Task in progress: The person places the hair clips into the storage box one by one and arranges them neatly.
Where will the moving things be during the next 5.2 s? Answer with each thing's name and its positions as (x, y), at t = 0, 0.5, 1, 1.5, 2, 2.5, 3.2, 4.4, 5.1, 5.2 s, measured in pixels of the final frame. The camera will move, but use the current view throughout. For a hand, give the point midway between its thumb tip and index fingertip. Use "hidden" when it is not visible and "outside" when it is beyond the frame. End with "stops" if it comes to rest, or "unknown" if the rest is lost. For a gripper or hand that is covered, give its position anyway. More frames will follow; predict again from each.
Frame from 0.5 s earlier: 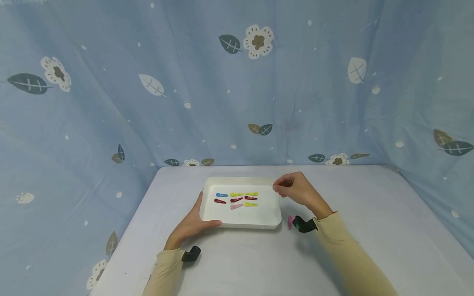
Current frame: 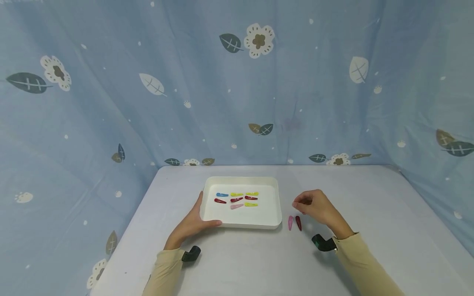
red hair clip: (298, 222) (298, 222) (298, 222) (295, 221) (296, 222) (296, 220) (294, 215) (276, 203) (258, 190) (256, 189)
right hand: (293, 207) (299, 218) (299, 227) (300, 228) (300, 229) (300, 227) (299, 220) (278, 206) (262, 194) (260, 193)

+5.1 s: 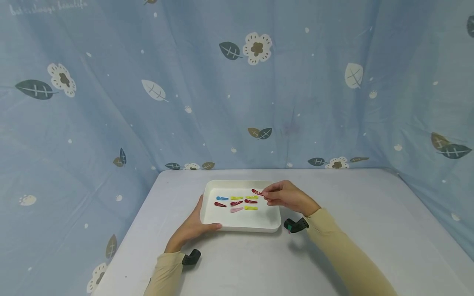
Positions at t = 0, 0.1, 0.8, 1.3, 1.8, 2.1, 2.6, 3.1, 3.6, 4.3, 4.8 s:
red hair clip: (257, 192) (255, 192) (239, 188) (230, 191) (225, 196) (222, 198) (220, 204) (220, 207) stops
right hand: (262, 197) (259, 195) (244, 192) (233, 194) (228, 198) (226, 202) (225, 206) (222, 208) stops

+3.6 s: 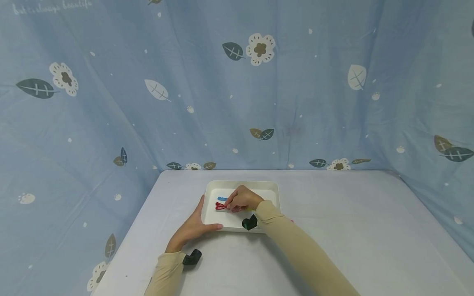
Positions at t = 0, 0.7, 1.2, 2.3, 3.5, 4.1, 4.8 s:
right hand: (224, 209) (224, 210) (224, 211) (231, 194) (290, 200) (295, 211) (295, 223)

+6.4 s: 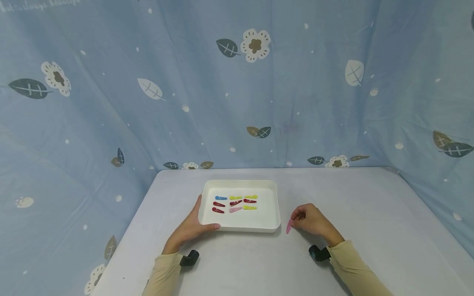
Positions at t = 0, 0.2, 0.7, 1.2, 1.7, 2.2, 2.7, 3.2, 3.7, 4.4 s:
pink hair clip: (290, 225) (289, 225) (290, 224) (290, 223) (289, 218) (290, 214) (283, 208) (271, 201) (263, 195) (252, 198)
right hand: (291, 226) (292, 225) (291, 224) (292, 223) (292, 217) (293, 213) (288, 209) (277, 204) (268, 198) (257, 199)

